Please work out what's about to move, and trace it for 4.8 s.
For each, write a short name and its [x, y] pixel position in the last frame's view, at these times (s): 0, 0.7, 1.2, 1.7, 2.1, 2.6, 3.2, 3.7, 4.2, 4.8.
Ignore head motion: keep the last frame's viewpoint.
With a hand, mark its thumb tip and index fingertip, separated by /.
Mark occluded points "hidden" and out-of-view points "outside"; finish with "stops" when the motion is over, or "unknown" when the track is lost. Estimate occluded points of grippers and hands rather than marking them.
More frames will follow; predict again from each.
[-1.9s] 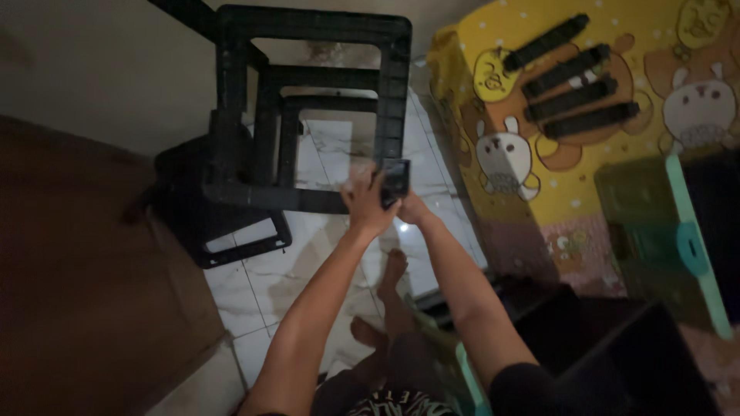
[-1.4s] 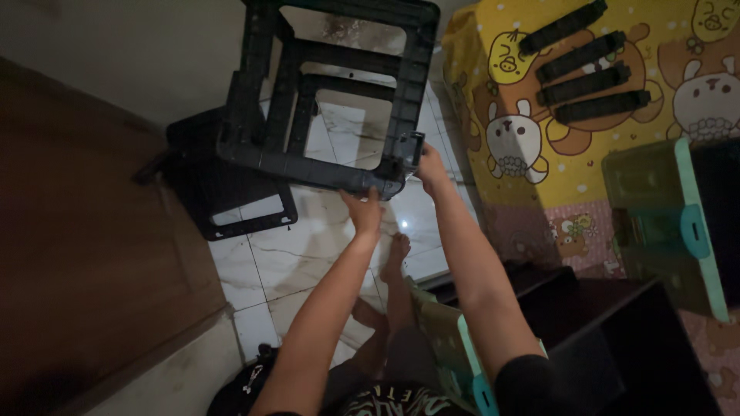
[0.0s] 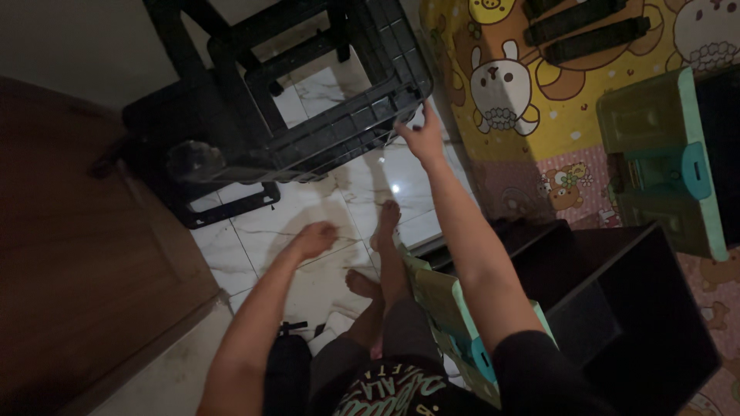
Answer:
black plastic multi-tier rack frame: [298, 75] [291, 79] [296, 86] [285, 88] [283, 77] [289, 77] [292, 91] [306, 82] [306, 87] [306, 95]
left hand: [332, 235]/[333, 229] [385, 137]/[369, 96] [397, 140]/[378, 99] [389, 149]/[377, 109] [385, 149]/[374, 107] [384, 153]/[379, 113] [376, 174]/[374, 127] [308, 178]/[328, 148] [358, 185]/[336, 142] [252, 185]/[257, 139]
right hand: [397, 125]/[420, 100] [385, 149]/[404, 122] [391, 134]/[407, 115] [385, 143]/[399, 124] [385, 145]/[397, 129] [421, 130]/[420, 127] [410, 131]/[403, 129] [354, 179]/[359, 175] [383, 111]/[384, 111] [411, 156]/[431, 145]

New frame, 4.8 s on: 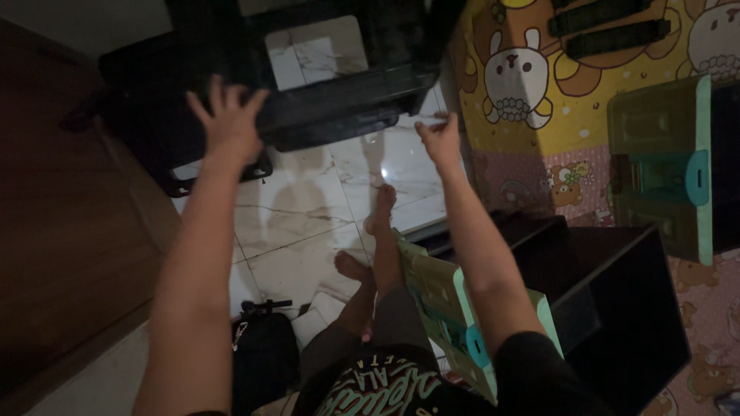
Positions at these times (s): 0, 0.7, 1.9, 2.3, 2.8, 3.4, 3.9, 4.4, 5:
black plastic multi-tier rack frame: [318, 49] [301, 57] [294, 61] [295, 59] [292, 57] [282, 32] [276, 27] [283, 29] [286, 31]
left hand: [255, 141]/[264, 92] [291, 130]/[284, 86] [295, 128]/[286, 84] [295, 126]/[285, 82] [334, 122]/[318, 70] [403, 90]/[395, 46] [403, 82]/[395, 41] [401, 86]/[395, 51] [372, 99]/[355, 56]
right hand: [418, 126]/[437, 116] [400, 108]/[410, 80] [397, 84]/[396, 77] [398, 88]/[395, 86] [395, 90]/[391, 79] [397, 101]/[397, 73] [397, 94]/[392, 77] [393, 101]/[392, 89] [394, 98]/[390, 71]

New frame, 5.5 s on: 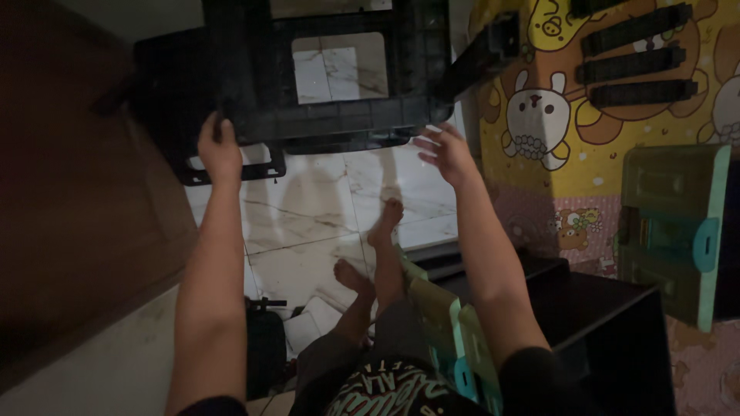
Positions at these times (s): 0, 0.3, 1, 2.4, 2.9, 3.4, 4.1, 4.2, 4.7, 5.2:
black plastic multi-tier rack frame: [335, 60] [334, 69] [370, 72] [396, 65] [394, 74] [390, 69] [393, 64] [400, 67] [381, 79] [385, 74]
left hand: [227, 117]/[214, 106] [231, 119]/[223, 102] [312, 142]/[312, 130] [273, 128]/[284, 126] [279, 113]/[289, 108] [291, 128]/[299, 121] [363, 161]/[365, 162] [309, 131]/[308, 140] [272, 102]/[231, 76] [280, 125]/[286, 121]
right hand: [435, 132]/[438, 120] [444, 115]/[434, 119] [416, 142]/[463, 125] [501, 111]/[497, 114] [505, 117]/[495, 113] [424, 142]/[435, 142] [481, 120]/[488, 112] [469, 154]/[474, 147] [434, 174]/[444, 158] [496, 121]/[498, 110]

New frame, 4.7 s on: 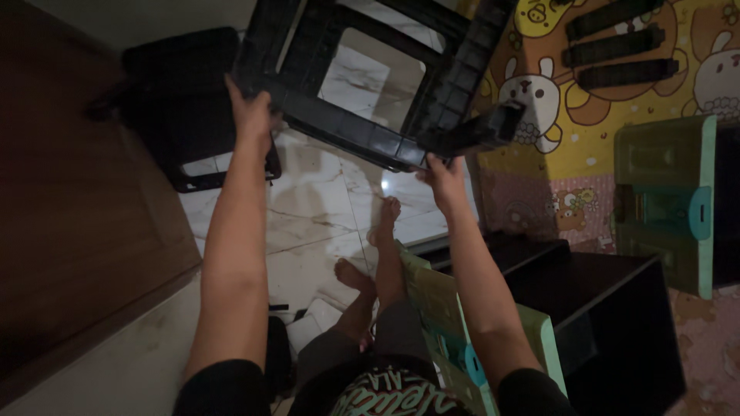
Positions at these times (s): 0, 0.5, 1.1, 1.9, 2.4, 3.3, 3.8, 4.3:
black plastic multi-tier rack frame: [372, 69] [377, 65] [383, 71] [385, 55] [385, 53] [384, 69] [388, 66] [389, 60]
left hand: [269, 97]/[228, 75] [278, 118]/[283, 116] [281, 117]/[297, 131] [288, 84]/[292, 112] [294, 87]/[300, 122] [282, 98]/[293, 104] [303, 117]/[307, 116] [317, 128]/[298, 114]
right hand: [429, 158]/[438, 144] [485, 104]/[486, 95] [492, 92]/[490, 96] [492, 96]/[497, 91] [408, 121]/[419, 103] [403, 108]/[412, 102] [416, 100]/[420, 97] [415, 96]/[422, 94]

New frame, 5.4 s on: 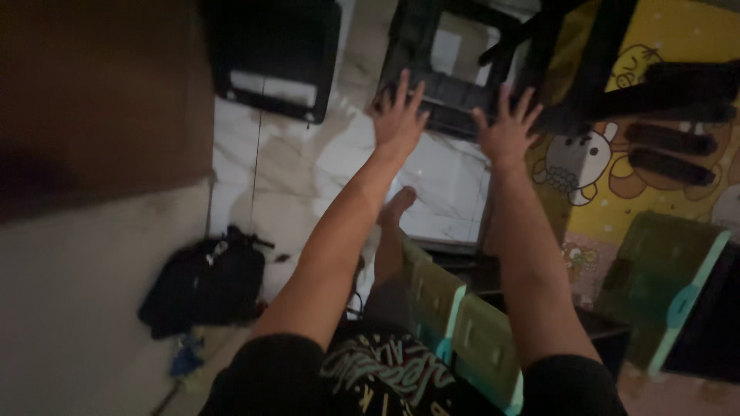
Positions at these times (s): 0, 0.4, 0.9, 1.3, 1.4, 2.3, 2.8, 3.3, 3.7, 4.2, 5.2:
black plastic multi-tier rack frame: [497, 49] [506, 44] [476, 38] [407, 18] [403, 22] [453, 30] [488, 49] [505, 74] [512, 75] [511, 72] [529, 72]
left hand: [426, 121]/[420, 89] [415, 113]/[417, 78] [536, 121]/[546, 79] [576, 135]/[598, 84] [568, 137]/[601, 91] [478, 63]/[471, 39] [409, 92]/[404, 83] [412, 100]/[408, 93] [415, 103]/[408, 96] [418, 105]/[411, 98] [412, 81]/[423, 83]
right hand: [473, 113]/[505, 85] [513, 120]/[548, 115] [610, 143]/[589, 140] [560, 133]/[543, 130] [570, 126]/[546, 119] [556, 152]/[536, 143] [539, 124]/[556, 122] [448, 84]/[445, 98] [448, 88]/[443, 101] [434, 54]/[465, 56] [428, 80]/[442, 65]

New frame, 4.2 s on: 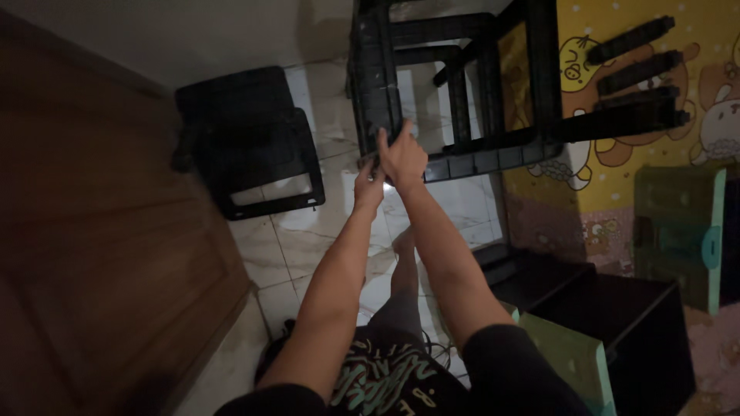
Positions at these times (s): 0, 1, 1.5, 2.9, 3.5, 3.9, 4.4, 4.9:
black plastic multi-tier rack frame: [457, 83] [473, 79] [464, 62] stops
black square plastic frame with one post: [258, 164] [258, 164] [258, 164] [263, 157] [276, 156] [272, 169] [247, 202] [220, 205]
left hand: [386, 166]/[378, 159] [372, 148]/[383, 143] [324, 178]/[315, 165] [307, 185]/[305, 183] [299, 212]/[298, 210] [276, 228]/[270, 227] [161, 249]/[124, 264] [126, 262]/[123, 263]
right hand: [381, 131]/[407, 120] [384, 158]/[391, 141] [325, 173]/[316, 166] [305, 143]/[337, 123] [311, 146]/[330, 123] [317, 158]/[335, 137] [308, 172]/[323, 151] [295, 165]/[306, 148]

